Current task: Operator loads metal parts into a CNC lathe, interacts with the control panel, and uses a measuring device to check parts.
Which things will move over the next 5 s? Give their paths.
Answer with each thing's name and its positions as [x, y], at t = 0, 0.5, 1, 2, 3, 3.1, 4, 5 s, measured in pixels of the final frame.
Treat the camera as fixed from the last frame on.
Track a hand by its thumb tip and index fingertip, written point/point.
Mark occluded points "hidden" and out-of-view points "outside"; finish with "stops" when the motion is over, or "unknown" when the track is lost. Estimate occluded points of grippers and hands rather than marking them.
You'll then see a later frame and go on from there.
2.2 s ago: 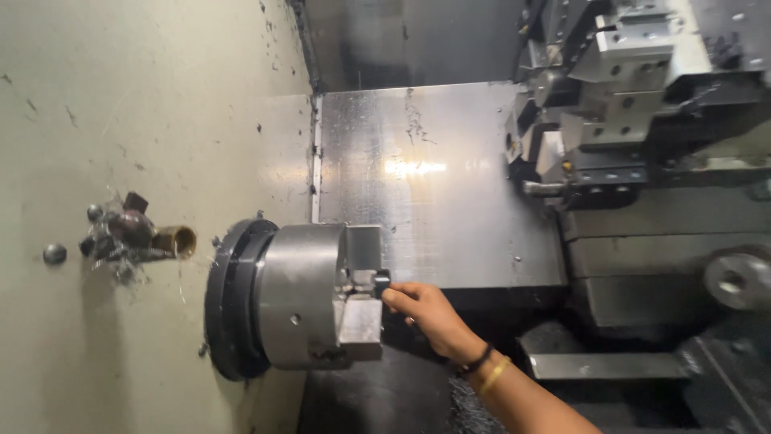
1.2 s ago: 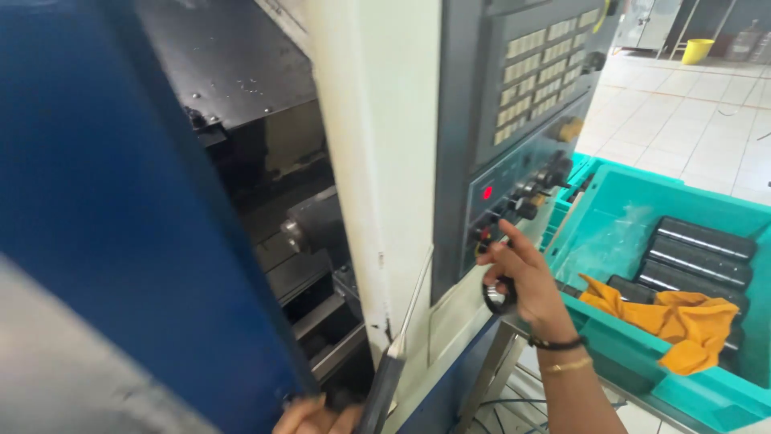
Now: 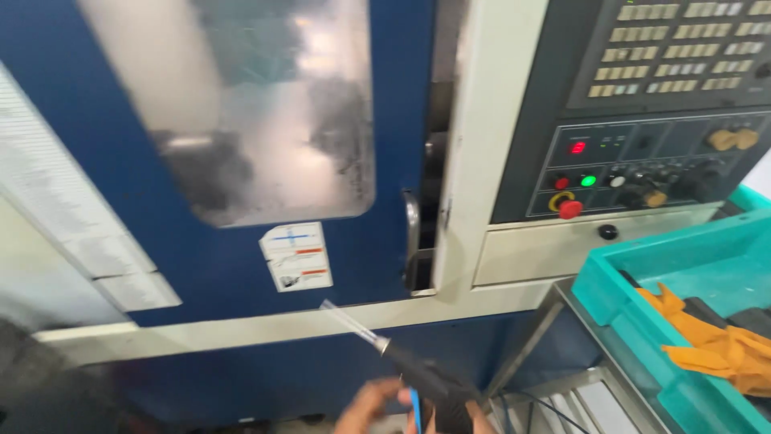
black air blow gun with metal nozzle: [428, 380] hidden hidden outside outside outside hidden hidden
left hand: [388, 384]/[396, 374] outside outside outside unknown

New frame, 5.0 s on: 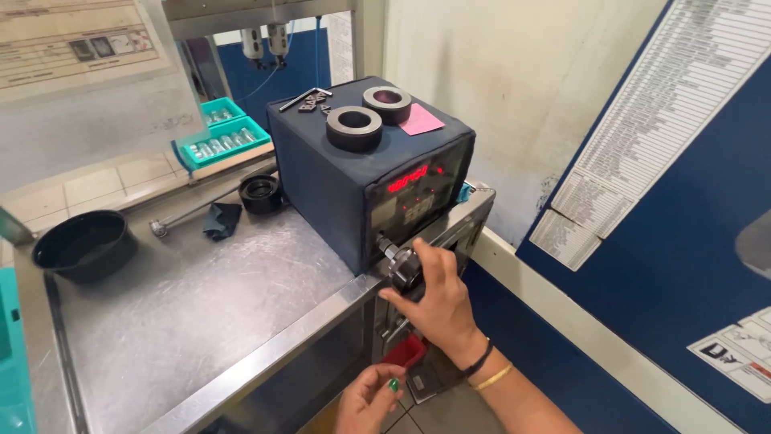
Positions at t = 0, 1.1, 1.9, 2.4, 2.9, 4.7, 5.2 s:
left hand: [391, 382]/[398, 373] [383, 320]/[394, 317] [411, 295]/[391, 272] [409, 289]/[387, 264] [405, 291]/[387, 265] outside unknown
right hand: [389, 293]/[419, 243] [393, 286]/[414, 237] [402, 293]/[421, 248] [396, 273]/[425, 247] [413, 308]/[386, 326] [391, 379]/[377, 365] outside

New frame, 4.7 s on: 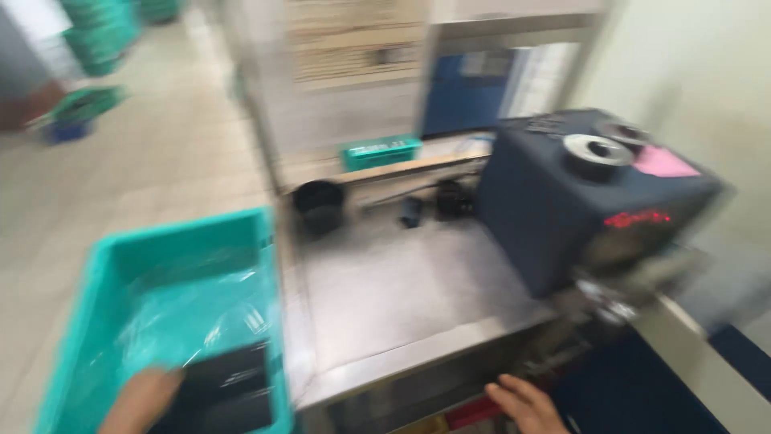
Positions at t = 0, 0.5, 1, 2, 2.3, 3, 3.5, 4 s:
blue sliding lathe door with window: [747, 356] [747, 356] [747, 356] outside outside outside outside outside
right hand: [513, 410]/[500, 390] outside unknown

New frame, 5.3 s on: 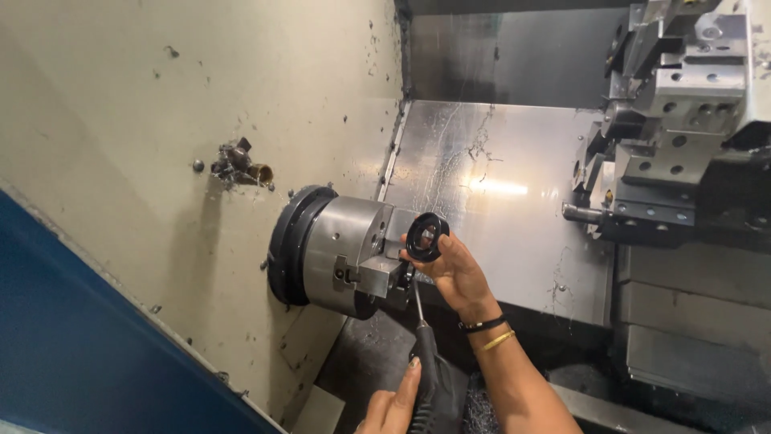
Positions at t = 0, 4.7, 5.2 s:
black metal ring part: [407, 277] [457, 366] outside
black metal ring part: [425, 237] [403, 271] hidden
right hand: [444, 235]/[421, 219] [471, 311]/[459, 304] outside

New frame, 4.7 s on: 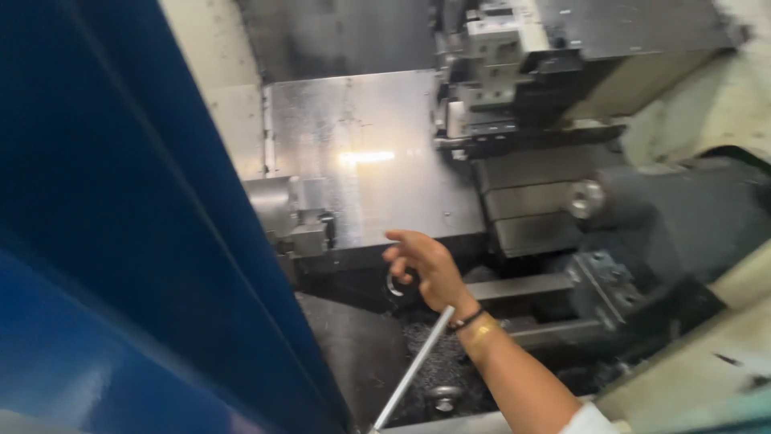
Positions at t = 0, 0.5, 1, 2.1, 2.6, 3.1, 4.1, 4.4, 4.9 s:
blue sliding lathe door with window: hidden hidden [700, 154] outside stops
black metal ring part: [402, 285] [639, 410] outside hidden hidden outside outside outside outside
right hand: [397, 240]/[384, 241] [656, 367]/[622, 349] outside outside unknown

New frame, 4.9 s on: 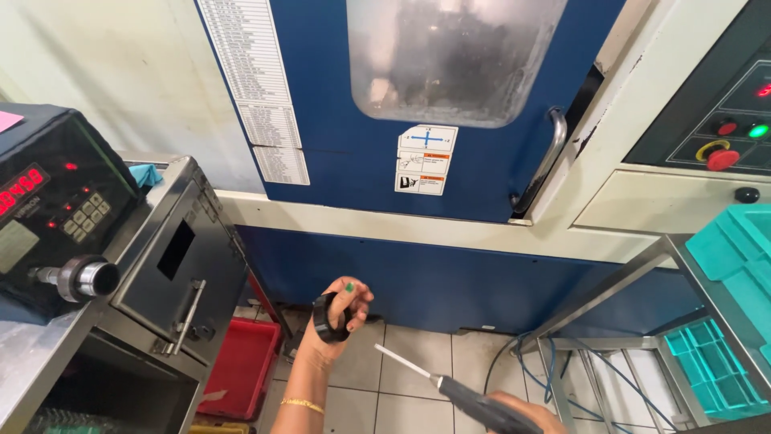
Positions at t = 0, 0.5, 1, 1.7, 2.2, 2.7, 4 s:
black air blow gun with metal nozzle: [484, 407] [473, 408] [493, 394] outside hidden hidden hidden
black metal ring part: [330, 317] [356, 305] [391, 307] [403, 315] [332, 346] [126, 357] [82, 281]
left hand: [350, 287]/[358, 288] [350, 282]/[360, 298] [382, 282]/[399, 291] [381, 299]/[409, 300] [319, 357]/[331, 352] [157, 412]/[155, 381] [161, 375]/[170, 364]
right hand: [492, 419]/[483, 400] [485, 425]/[479, 400] [508, 419]/[495, 396] [753, 268]/outside [452, 313]/[466, 254] [129, 385]/[97, 329] [70, 307]/[63, 244]

